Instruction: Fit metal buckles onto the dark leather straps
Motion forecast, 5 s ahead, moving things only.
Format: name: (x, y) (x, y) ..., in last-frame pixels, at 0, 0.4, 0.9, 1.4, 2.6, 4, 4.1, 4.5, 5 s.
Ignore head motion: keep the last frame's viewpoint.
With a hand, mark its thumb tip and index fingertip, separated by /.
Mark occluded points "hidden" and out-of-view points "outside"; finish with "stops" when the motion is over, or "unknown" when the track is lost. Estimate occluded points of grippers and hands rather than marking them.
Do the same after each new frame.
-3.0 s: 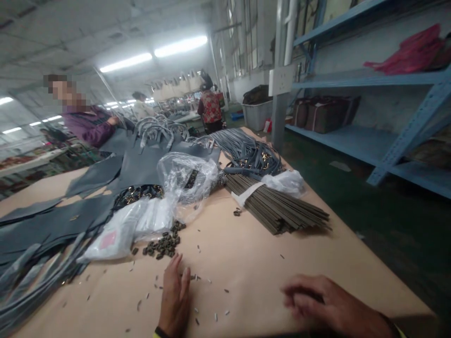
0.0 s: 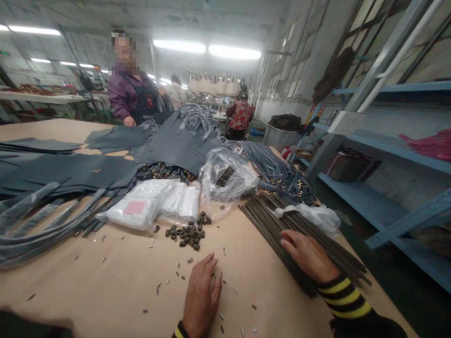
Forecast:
bunch of dark olive straps: (275, 238) (286, 247) stops
single dark olive strap: hidden hidden (280, 259) (257, 285) outside (239, 313) (235, 314) (227, 326) (231, 319)
left hand: (219, 274)/(219, 261) (219, 273)/(219, 262) (233, 289)/(236, 282) (248, 315)/(246, 329) (213, 336)/outside outside outside outside outside
right hand: (284, 241)/(280, 236) (301, 260)/(297, 260) (279, 281)/(285, 287) (252, 297)/(257, 307) outside (236, 323)/(237, 328) (237, 324)/(237, 330) outside (233, 331)/outside

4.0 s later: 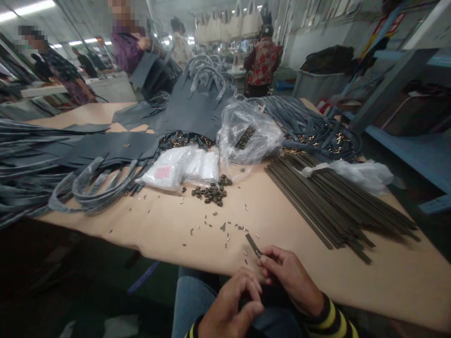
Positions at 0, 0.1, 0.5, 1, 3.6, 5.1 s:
single dark olive strap: (256, 251) (253, 251) (246, 258) (250, 254) hidden hidden
left hand: (262, 302)/(258, 310) (253, 290)/(251, 299) (247, 268)/(255, 270) (242, 279)/(245, 276) (194, 169)/(194, 161) (183, 175)/(183, 171)
right hand: (254, 256)/(255, 261) (254, 257)/(255, 261) (248, 268)/(246, 274) (251, 261)/(254, 268) (257, 172)/(256, 171) (216, 160)/(220, 167)

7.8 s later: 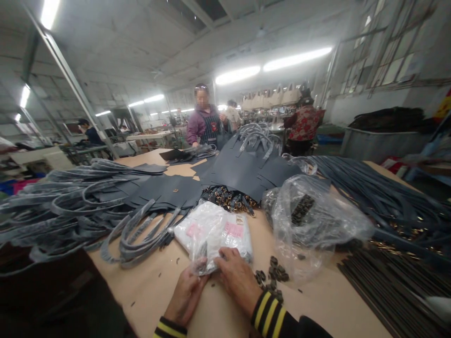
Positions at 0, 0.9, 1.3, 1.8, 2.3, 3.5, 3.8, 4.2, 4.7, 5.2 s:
clear plastic bag with pink label: (227, 238) (225, 240) (229, 240) (233, 239) (241, 228) stops
white wrapping paper: hidden hidden hidden (209, 273) (217, 305) (346, 297) (356, 305) (348, 291) (391, 266) (383, 263)
bunch of gold metal buckles: hidden hidden hidden hidden hidden hidden hidden hidden (362, 259) (372, 329)
left hand: (207, 274)/(209, 259) (217, 262)/(219, 265) unknown
right hand: (222, 268)/(214, 266) (224, 257)/(221, 261) (226, 260)/(227, 265) (235, 257)/(229, 254) (238, 255)/(238, 252) (339, 271)/(328, 264) (359, 273)/(355, 259) (363, 256)/(357, 259) outside (438, 235)/(417, 244)

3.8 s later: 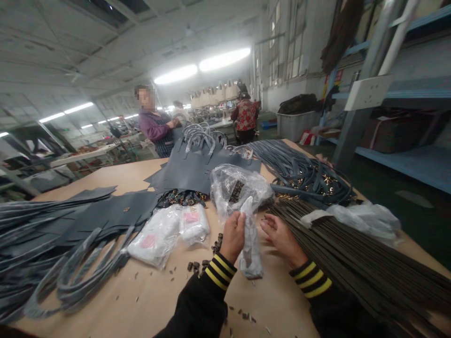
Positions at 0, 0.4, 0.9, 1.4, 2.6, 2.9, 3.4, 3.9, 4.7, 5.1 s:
white wrapping paper: (250, 244) (255, 238) (270, 212) (268, 212) (252, 214) (250, 222) (252, 223) (267, 228) (245, 204) (244, 179)
bunch of gold metal buckles: hidden hidden (265, 216) (261, 259) stops
left hand: (244, 214)/(245, 225) (255, 229)/(254, 230) (228, 229)/(235, 230) (250, 251)/(246, 237) (241, 189)/(240, 197) (241, 196)/(242, 197) (239, 221)/(243, 223) (232, 218)/(236, 220) (221, 228)/(224, 229) (246, 256)/(243, 251)
right hand: (261, 223)/(262, 215) (265, 211)/(264, 215) (286, 187)/(286, 197) (275, 186)/(272, 194) (251, 187)/(249, 192) (249, 194)/(253, 202) (256, 202)/(261, 211) (279, 208)/(277, 209) (251, 176)/(253, 179) (257, 149)/(257, 156)

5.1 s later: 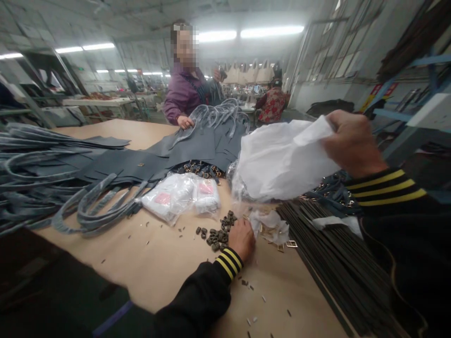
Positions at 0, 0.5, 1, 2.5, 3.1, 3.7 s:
white wrapping paper: (285, 161) (326, 199) (395, 263) (296, 223) (293, 206) (350, 191)
left hand: (253, 234)/(251, 229) (251, 226)/(249, 224) (255, 229)/(252, 224) (243, 201)/(246, 198) (238, 198)/(244, 196) (255, 217)/(253, 205)

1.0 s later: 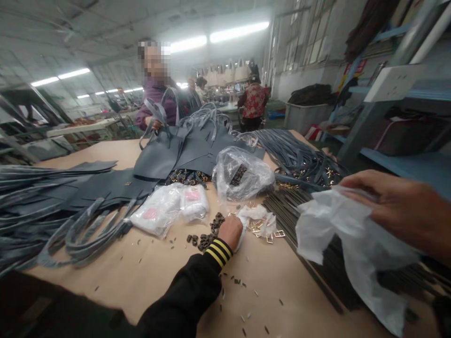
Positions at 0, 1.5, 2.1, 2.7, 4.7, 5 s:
white wrapping paper: (349, 239) (275, 216) (269, 200) (303, 180) (284, 227) (263, 222)
left hand: (243, 228)/(241, 224) (227, 203)/(230, 199) (222, 201)/(227, 198) (240, 217)/(237, 206) (271, 195)/(267, 185) (252, 196)/(256, 192)
right hand: (333, 193)/(333, 199) (263, 189)/(262, 196) (259, 175)/(257, 177) (292, 146)/(303, 152) unknown

